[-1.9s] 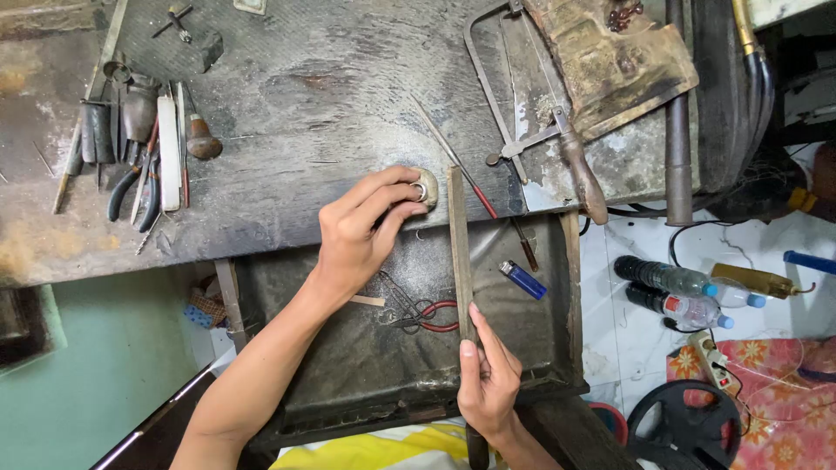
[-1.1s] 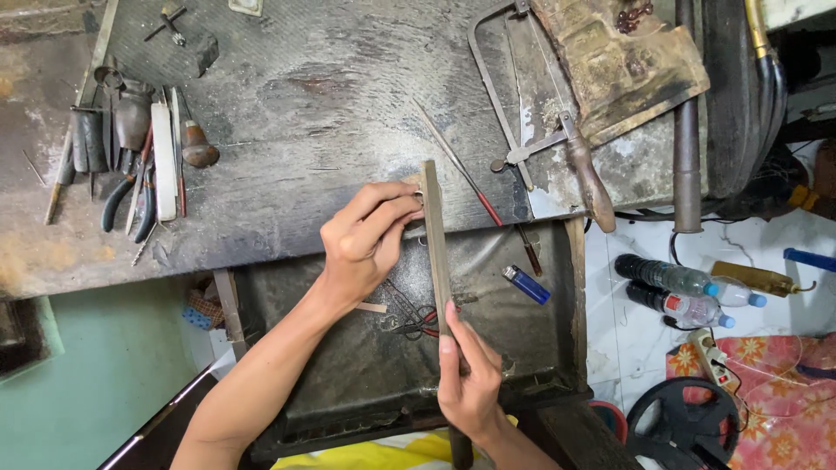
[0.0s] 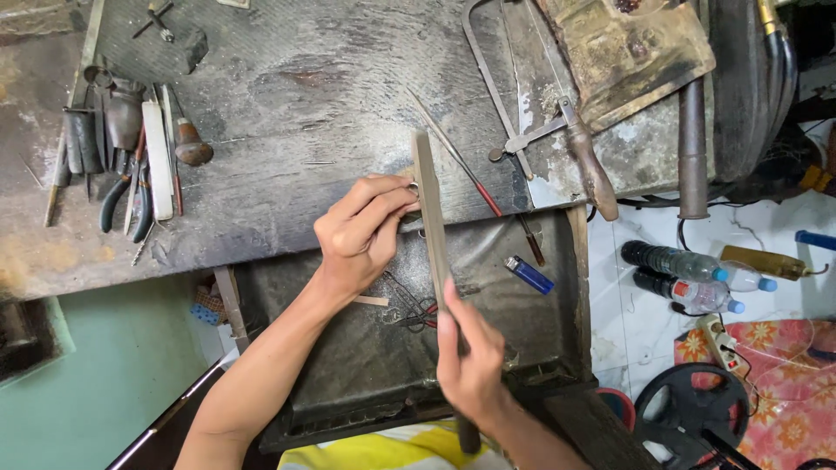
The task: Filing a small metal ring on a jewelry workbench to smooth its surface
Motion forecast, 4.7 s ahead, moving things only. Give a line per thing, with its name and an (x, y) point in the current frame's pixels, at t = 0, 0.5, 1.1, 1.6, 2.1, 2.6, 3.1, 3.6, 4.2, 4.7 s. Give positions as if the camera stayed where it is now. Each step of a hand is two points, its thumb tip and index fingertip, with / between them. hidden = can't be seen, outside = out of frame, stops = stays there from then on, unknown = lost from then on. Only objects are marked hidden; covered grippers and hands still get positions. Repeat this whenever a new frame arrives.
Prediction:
large flat metal file: (445, 292) (458, 248) (432, 196) (451, 332) (433, 204) (445, 301) (462, 263) (440, 234) (443, 332) (440, 207)
right hand: (450, 318)/(439, 291) (462, 284)/(457, 248) (433, 237)/(440, 199) (451, 357)/(457, 325) (440, 240)/(435, 204) (444, 331)/(440, 302) (470, 297)/(465, 264) (446, 263)/(437, 234) (445, 356)/(444, 325) (453, 247)/(447, 211)

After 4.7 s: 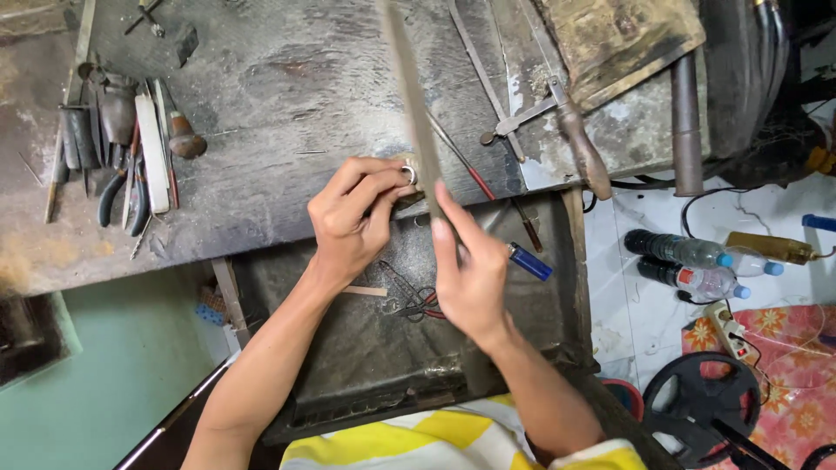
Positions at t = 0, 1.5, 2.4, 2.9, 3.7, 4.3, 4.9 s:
large flat metal file: (431, 187) (417, 239) (427, 282) (440, 245) (444, 256) (425, 182) (434, 243)
left hand: (405, 178)/(407, 186) (395, 185)/(399, 175) (398, 176)/(400, 171) (398, 172)/(402, 169) (397, 175)/(401, 168) (401, 175)/(403, 170) (398, 172)/(402, 163)
right hand: (446, 227)/(438, 191) (423, 265)/(422, 231) (425, 308)/(431, 273) (436, 280)/(443, 247) (446, 292)/(446, 258) (429, 207)/(420, 166) (435, 266)/(432, 233)

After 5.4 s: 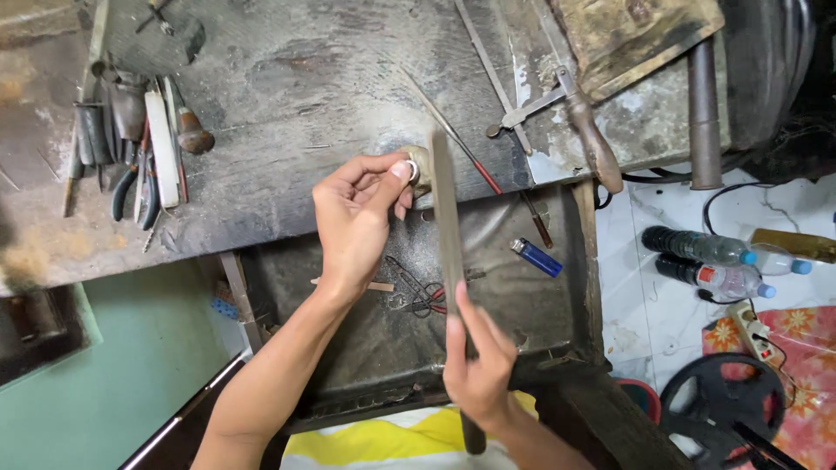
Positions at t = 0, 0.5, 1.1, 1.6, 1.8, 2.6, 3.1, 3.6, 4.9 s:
large flat metal file: (456, 291) (442, 196) (445, 240) (449, 298) (445, 282) (445, 272) (454, 282) (439, 204) (450, 286)
right hand: (455, 320)/(455, 286) (437, 210)/(430, 169) (440, 269)/(448, 234) (446, 330)/(455, 295) (440, 307)/(449, 271) (446, 295)/(441, 264) (449, 308)/(459, 276) (435, 221)/(439, 178) (447, 312)/(447, 280)

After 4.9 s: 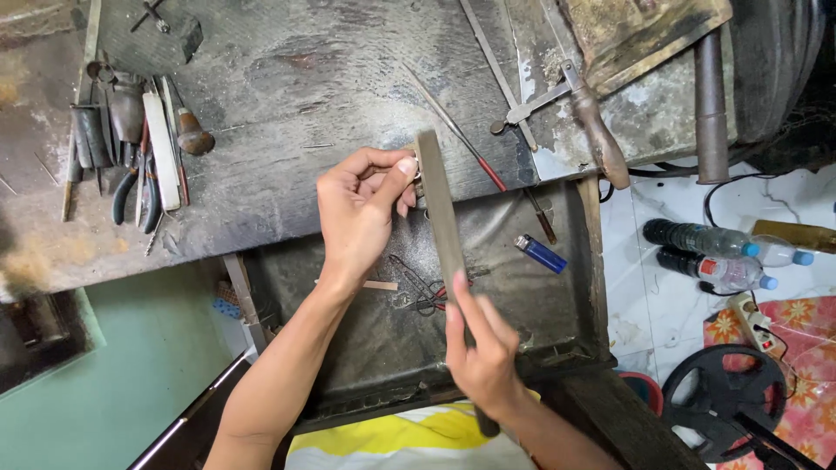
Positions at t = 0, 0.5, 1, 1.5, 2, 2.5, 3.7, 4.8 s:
large flat metal file: (456, 282) (472, 253) (450, 274) (462, 234) (440, 201) (454, 316) (477, 306) (471, 242)
right hand: (453, 309)/(453, 276) (474, 274)/(469, 238) (444, 302)/(453, 269) (467, 268)/(467, 232) (444, 219)/(434, 183) (455, 343)/(461, 309) (480, 331)/(483, 297) (469, 269)/(468, 233)

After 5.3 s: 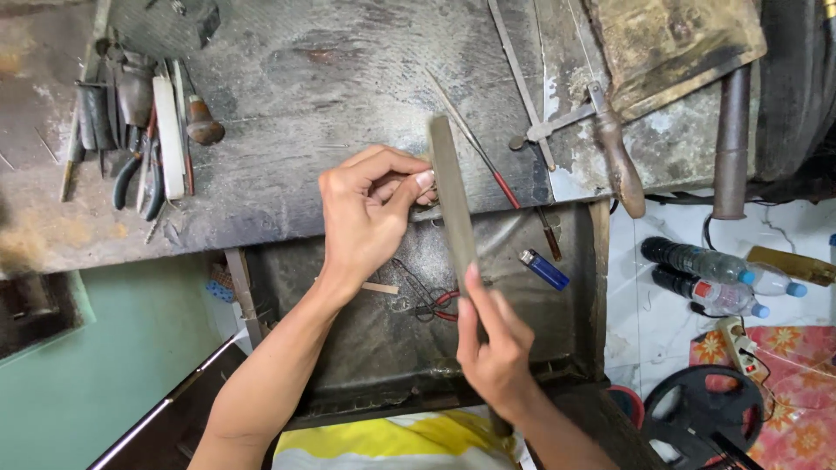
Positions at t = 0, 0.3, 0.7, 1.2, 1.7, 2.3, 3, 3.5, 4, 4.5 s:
large flat metal file: (469, 275) (452, 192) (467, 323) (453, 192) (466, 318) (459, 223) (461, 245) (481, 297) (460, 229) (482, 320)
right hand: (465, 301)/(465, 270) (450, 217)/(445, 179) (461, 353)/(472, 324) (451, 216)/(450, 172) (461, 346)/(470, 317) (460, 238)/(454, 201) (454, 272)/(462, 235) (475, 324)/(486, 292) (456, 242)/(452, 205) (475, 347)/(487, 310)

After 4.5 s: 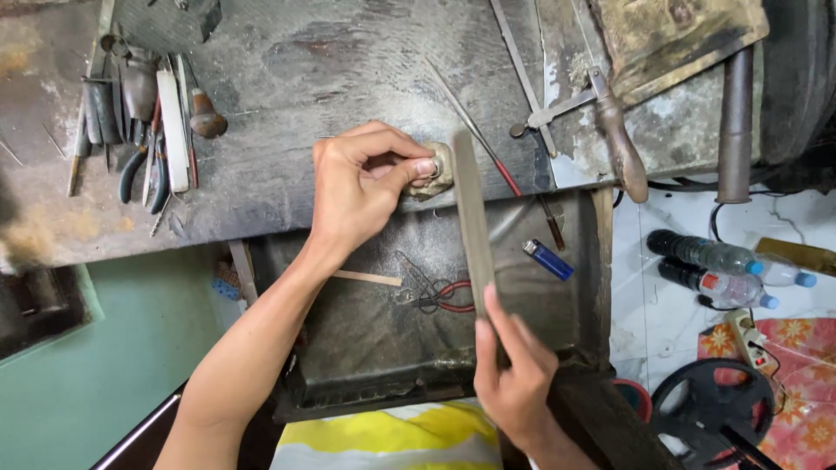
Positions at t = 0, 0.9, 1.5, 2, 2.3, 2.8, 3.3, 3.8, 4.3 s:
large flat metal file: (487, 300) (488, 294) (454, 185) (464, 295) (455, 186) (461, 309) (460, 197) (466, 285) (466, 213)
right hand: (480, 328)/(492, 291) (481, 321)/(496, 287) (450, 210)/(455, 168) (457, 318)/(460, 291) (451, 204)/(446, 166) (455, 333)/(463, 305) (454, 210)/(454, 163) (454, 310)/(467, 281) (465, 239)/(467, 199)

